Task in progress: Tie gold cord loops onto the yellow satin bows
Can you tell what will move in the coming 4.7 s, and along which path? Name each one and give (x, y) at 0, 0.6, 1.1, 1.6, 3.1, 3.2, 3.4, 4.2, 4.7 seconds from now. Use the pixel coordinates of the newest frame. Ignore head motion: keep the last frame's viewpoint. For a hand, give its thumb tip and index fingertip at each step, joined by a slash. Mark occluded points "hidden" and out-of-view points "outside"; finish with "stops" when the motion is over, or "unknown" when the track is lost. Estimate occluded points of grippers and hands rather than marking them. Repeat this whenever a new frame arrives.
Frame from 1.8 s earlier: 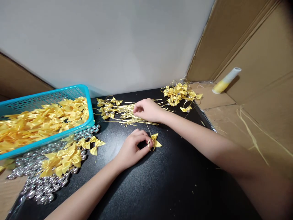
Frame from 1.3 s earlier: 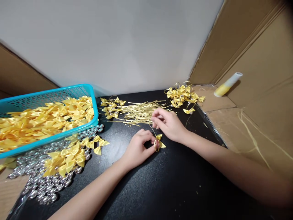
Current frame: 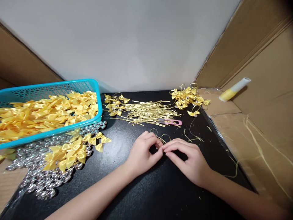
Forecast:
right hand: (166, 154)/(163, 157) (167, 148)/(166, 148) (166, 151)/(168, 150) (167, 152)/(170, 152) (168, 150)/(172, 150) (168, 150)/(171, 151) (168, 152)/(171, 152) stops

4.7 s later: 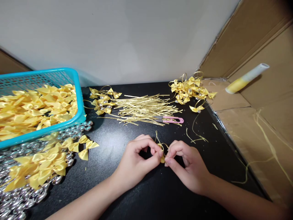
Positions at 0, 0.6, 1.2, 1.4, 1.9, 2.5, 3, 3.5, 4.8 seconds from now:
yellow satin bow with gold loop: (163, 155) (162, 156) (160, 151) (159, 152) (163, 160) (164, 156) (163, 157) (159, 160) (155, 164)
needle with long gold thread: (163, 145) (163, 144) (165, 143) (166, 140) (209, 133) (198, 149) (161, 144) (163, 145) (197, 127)
left hand: (161, 151)/(161, 158) (161, 153)/(162, 159) (158, 149)/(157, 155) (156, 148)/(154, 156) (158, 161)/(159, 164) (159, 156)/(160, 161) (158, 154)/(156, 155) (157, 153)/(159, 155) (156, 162)/(164, 171)
right hand: (167, 157)/(170, 161) (166, 157)/(170, 160) (170, 151)/(168, 147) (173, 148)/(172, 146) outside unknown

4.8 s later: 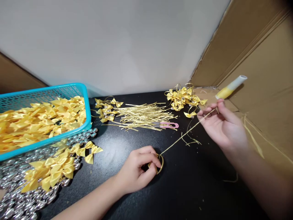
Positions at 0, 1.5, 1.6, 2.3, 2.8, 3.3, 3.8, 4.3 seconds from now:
yellow satin bow with gold loop: (153, 165) (163, 159) (161, 159) (159, 160) stops
needle with long gold thread: (189, 131) (163, 151) (163, 151) (161, 149) (158, 146) (157, 148) stops
left hand: (154, 163)/(161, 171) (159, 154)/(163, 154) (160, 154)/(162, 154) (158, 157)/(160, 141) (158, 157)/(159, 135) stops
right hand: (218, 100)/(222, 102) (167, 155)/(163, 159) (166, 155)/(163, 159) (166, 154)/(164, 157) (164, 158)/(162, 162) (165, 155)/(165, 162) stops

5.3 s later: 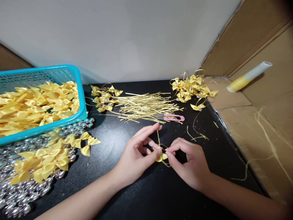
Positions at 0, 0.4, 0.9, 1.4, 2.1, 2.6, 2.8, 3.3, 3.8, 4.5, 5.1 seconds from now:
yellow satin bow with gold loop: (161, 156) (161, 156) (161, 156) (161, 156) (162, 154) (161, 156) (161, 154) (160, 155) (162, 156) (159, 149) (161, 156)
needle with long gold thread: (160, 143) (160, 143) (160, 143) (160, 143) (161, 142) (162, 143) (161, 143) (162, 144) (163, 144) (176, 124) (218, 132)
left hand: (161, 150)/(162, 125) (162, 150)/(162, 125) (161, 150)/(161, 125) (162, 150)/(162, 126) (160, 152)/(164, 127) (160, 152)/(166, 131) (160, 153)/(164, 134) (164, 155)/(160, 155) (162, 151)/(151, 149) (157, 145)/(145, 145) (159, 156)/(156, 164)
right hand: (170, 152)/(170, 159) (169, 152)/(170, 159) (170, 151)/(170, 159) (168, 151)/(168, 158) (165, 152)/(167, 158) (165, 153)/(166, 161) (166, 152)/(168, 158) (166, 150)/(169, 155) (165, 152)/(168, 157) (216, 103)/(214, 107) unknown

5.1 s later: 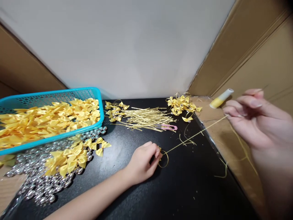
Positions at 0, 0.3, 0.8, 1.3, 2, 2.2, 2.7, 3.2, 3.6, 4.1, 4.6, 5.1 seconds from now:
yellow satin bow with gold loop: (159, 155) (159, 151) (157, 150) (154, 148) (155, 149) (155, 150) (153, 144) (156, 148) (153, 151) (152, 150) (150, 153) (144, 149)
needle with long gold thread: (196, 134) (196, 133) (203, 129) (198, 139) (156, 126) (152, 133) (152, 134) (157, 135) (151, 135) (153, 135) (154, 138) (148, 139)
left hand: (158, 155)/(155, 160) (157, 152)/(155, 154) (155, 148)/(157, 149) (158, 152)/(152, 148) (151, 151)/(146, 151) (146, 147)/(145, 151) (148, 145)/(147, 148) (146, 141)/(146, 144) (146, 142)/(146, 145) (146, 145)/(144, 148) (143, 141)/(141, 144) (140, 135)/(136, 139)
right hand: (241, 94)/(259, 95) (254, 94)/(269, 95) (282, 91)/(274, 100) (264, 115)/(257, 116) (160, 115)/(162, 114) (160, 136)/(160, 139) (153, 147)/(152, 150) (170, 149)/(171, 151) (159, 162)/(160, 161) (155, 156)/(156, 159) (156, 160)/(159, 165) (153, 182)/(156, 184)

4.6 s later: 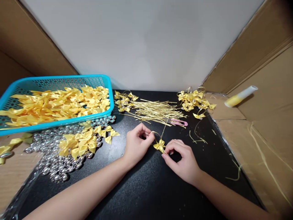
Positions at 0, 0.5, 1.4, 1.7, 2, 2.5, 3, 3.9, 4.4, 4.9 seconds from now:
yellow satin bow with gold loop: (159, 145) (152, 141) (151, 127) (153, 128) (153, 126) (150, 125) (150, 124) (152, 126) (150, 122) (150, 123)
needle with long gold thread: (163, 131) (158, 131) (157, 130) (158, 132) (158, 126) (163, 124) (182, 111) (181, 146) (167, 138) (158, 132)
left hand: (152, 133)/(150, 136) (149, 127)/(145, 130) (146, 123)/(145, 128) (146, 123)/(146, 126) (155, 126)/(149, 125) (154, 126)/(149, 123) (153, 125)/(149, 122) (152, 125)/(154, 122) (149, 123)/(149, 119) (152, 124)/(152, 121)
right hand: (165, 153)/(168, 158) (161, 175)/(165, 177) (154, 126)/(154, 131) (154, 124)/(154, 128) (154, 127)/(155, 130) (170, 119)/(170, 120) (226, 78)/(223, 79) (209, 162)/(218, 178) unknown

